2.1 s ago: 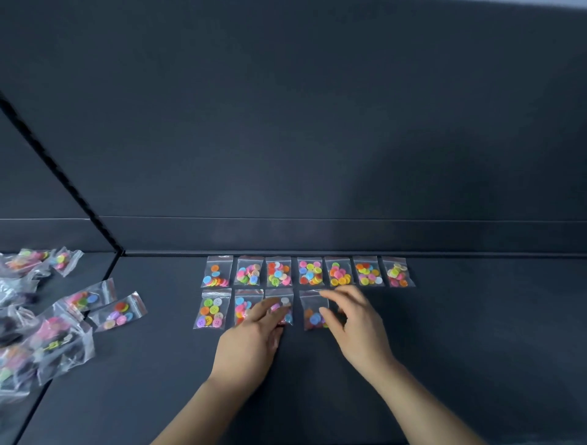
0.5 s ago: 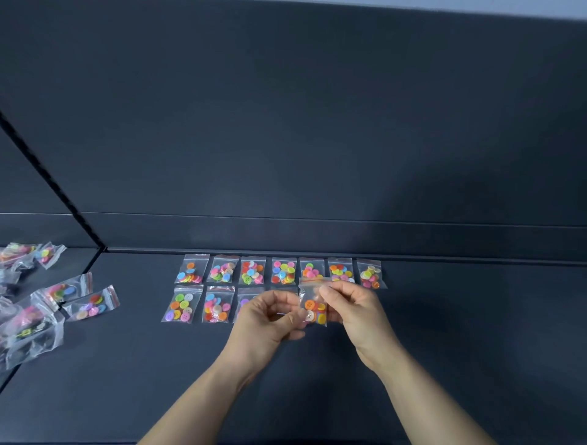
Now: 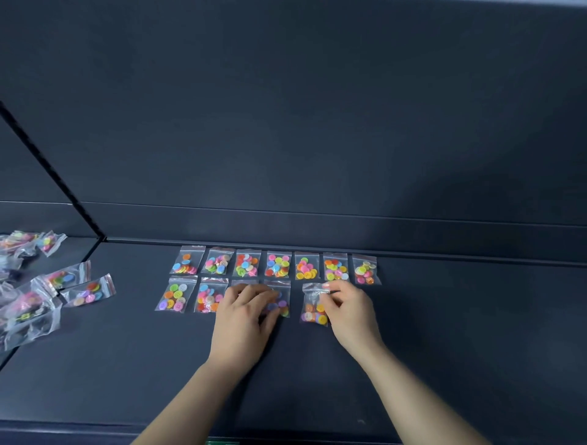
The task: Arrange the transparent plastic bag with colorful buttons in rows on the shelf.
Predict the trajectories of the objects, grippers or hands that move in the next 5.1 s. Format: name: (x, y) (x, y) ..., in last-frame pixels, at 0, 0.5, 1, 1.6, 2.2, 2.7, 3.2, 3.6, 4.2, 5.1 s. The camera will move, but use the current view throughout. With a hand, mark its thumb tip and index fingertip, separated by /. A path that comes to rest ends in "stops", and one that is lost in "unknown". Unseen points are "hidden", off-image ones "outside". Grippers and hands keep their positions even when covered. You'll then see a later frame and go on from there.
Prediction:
bag of pink, orange and blue buttons: (66, 278) (66, 278) (66, 278) (66, 278) (66, 278) (65, 276) (55, 271) (40, 269) (191, 296) (323, 300)
bag of multicolored buttons: hidden hidden hidden hidden hidden outside outside outside (105, 297) (270, 310)
bag of mostly pink buttons: (25, 303) (25, 303) (25, 303) (25, 303) (22, 299) outside outside outside (98, 278) hidden
left hand: (278, 307)/(277, 297) (278, 304)/(276, 298) (261, 292)/(262, 283) outside (15, 289)/(17, 290) outside outside outside (125, 286)/(127, 285) (291, 310)/(293, 324)
right hand: (324, 294)/(322, 294) (308, 304)/(307, 296) (307, 285)/(305, 274) (135, 256)/(127, 255) (75, 284)/(79, 272) (74, 267)/(72, 258) (46, 270)/(56, 273) (39, 269)/(42, 270) (192, 299)/(197, 284) (336, 292)/(332, 294)

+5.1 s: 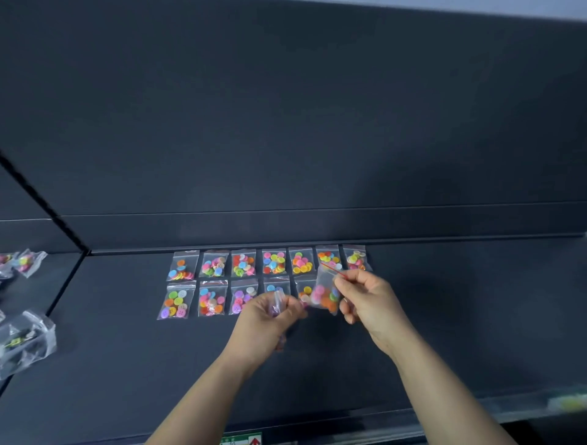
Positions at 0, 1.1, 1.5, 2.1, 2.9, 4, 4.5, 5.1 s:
bag of pink, orange and blue buttons: (325, 290) (340, 293) stops
bag of a few mixed-color buttons: hidden hidden (380, 297) (383, 294) (373, 288) (368, 289) stops
bag of multicolored buttons: (278, 305) (305, 311) (313, 297) (350, 306) hidden (309, 312) (238, 318) (174, 350)
bag of mostly pink buttons: hidden hidden hidden hidden hidden (281, 300) (186, 323) (121, 358)
left hand: (297, 303)/(300, 315) (313, 303)/(322, 289) (337, 297)/(333, 296) (376, 298)/(372, 311) (347, 301)/(347, 285) (302, 295)/(298, 282) (220, 319)/(220, 307) (148, 361)/(143, 359)
right hand: (337, 281)/(333, 284) (341, 300)/(339, 284) (375, 293)/(362, 266) (390, 289)/(388, 288) (378, 281)/(374, 268) (362, 296)/(355, 292) (260, 310)/(251, 316) (188, 331)/(187, 340)

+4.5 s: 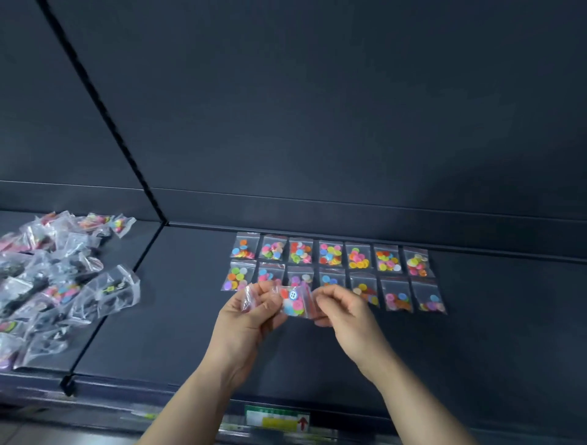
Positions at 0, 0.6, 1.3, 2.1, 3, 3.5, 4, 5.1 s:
bag of multicolored buttons: (295, 301) (227, 321) (216, 318) (202, 317) stops
bag of mostly pink buttons: (249, 297) (193, 318) (203, 314) (221, 299) (256, 320) (257, 323) stops
left hand: (279, 299)/(280, 288) (211, 326)/(208, 323) (218, 317)/(201, 320) (221, 299)/(229, 294) (227, 322)/(231, 302) (230, 322)/(233, 301) (222, 316)/(223, 302) outside
right hand: (317, 297)/(307, 301) (247, 306)/(245, 314) (228, 318)/(234, 304) (224, 306)/(228, 300) (269, 315)/(276, 302) (257, 322)/(262, 300) (257, 313)/(260, 295) (88, 220)/(83, 218)

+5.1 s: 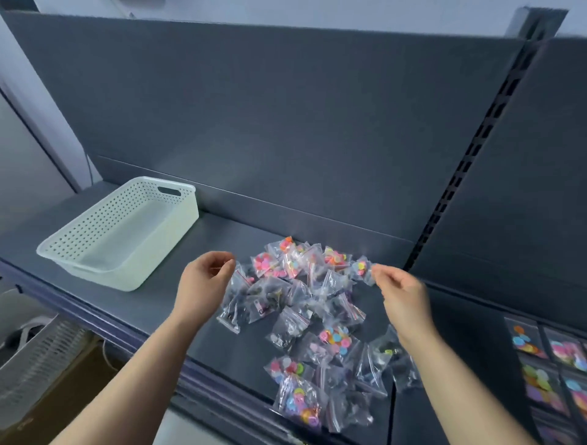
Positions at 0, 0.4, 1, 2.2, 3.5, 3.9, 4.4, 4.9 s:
bag of red and orange buttons: (336, 258) (336, 258) (336, 258) (441, 326) outside outside outside outside
bag of yellow, blue and pink buttons: (362, 270) (364, 269) (367, 263) (495, 384) hidden hidden hidden outside
bag of orange and purple buttons: (285, 245) (285, 245) (292, 247) (375, 318) outside outside outside outside
left hand: (232, 261)/(236, 259) (263, 259)/(262, 256) (293, 236)/(284, 243) (403, 303)/(406, 300) outside outside outside outside
right hand: (376, 270)/(370, 266) (379, 264)/(379, 259) (376, 254)/(366, 248) (454, 336)/(446, 320) outside outside outside outside

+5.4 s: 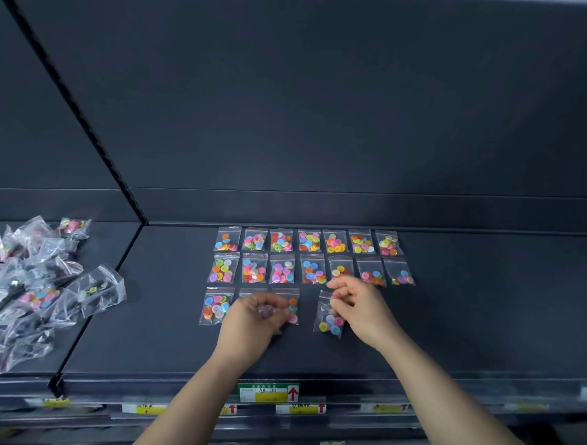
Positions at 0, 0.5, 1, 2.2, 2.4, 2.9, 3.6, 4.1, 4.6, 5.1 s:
bag of yellow, blue and pink buttons: (330, 316) (323, 316) (315, 311) stops
bag of orange and purple buttons: (266, 312) hidden hidden (342, 298) (359, 309) (367, 300) (348, 309) (348, 309) (351, 310) (354, 310)
bag of pink and red buttons: hidden hidden hidden hidden (318, 308) (322, 320) hidden hidden (364, 309) (407, 295)
left hand: (288, 310)/(287, 308) (282, 311)/(289, 303) (278, 311)/(288, 301) (336, 298)/(333, 286) (352, 303)/(348, 304) (344, 316)/(340, 315) (314, 313)/(318, 300) (323, 303)/(316, 293) (349, 288)/(349, 270) (361, 309)/(361, 299)
right hand: (333, 300)/(327, 288) (325, 319)/(324, 306) (320, 313)/(314, 300) (346, 308)/(347, 305) (364, 305)/(360, 300) (380, 291)/(376, 293) (349, 316)/(346, 301) (352, 314)/(347, 294) (361, 305)/(363, 316) (412, 279)/(407, 283)

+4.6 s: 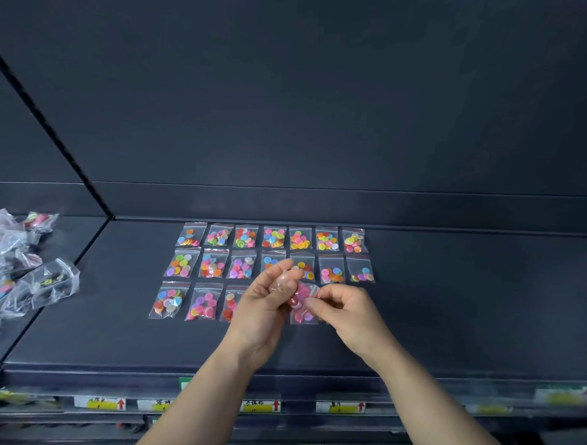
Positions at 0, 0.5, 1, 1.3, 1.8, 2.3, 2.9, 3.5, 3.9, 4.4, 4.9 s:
bag of pink and red buttons: (302, 302) (352, 290) (340, 309) (338, 307) (335, 310) hidden hidden hidden hidden hidden hidden
bag of pastel mixed buttons: hidden hidden hidden hidden hidden (4, 226) (4, 226) (4, 223) outside (0, 214) (10, 208)
left hand: (294, 282)/(297, 264) (309, 304)/(309, 294) (303, 318)/(302, 304) (303, 320)/(303, 304) (222, 285)/(226, 278) outside outside outside outside outside outside
right hand: (304, 299)/(306, 310) (364, 275)/(358, 279) (343, 293)/(340, 280) (334, 310)/(335, 298) (318, 259)/(314, 249) (124, 254)/(116, 249) outside (7, 217)/(14, 212) (12, 214)/(3, 212) (4, 217)/(1, 214) (20, 201)/(20, 198)

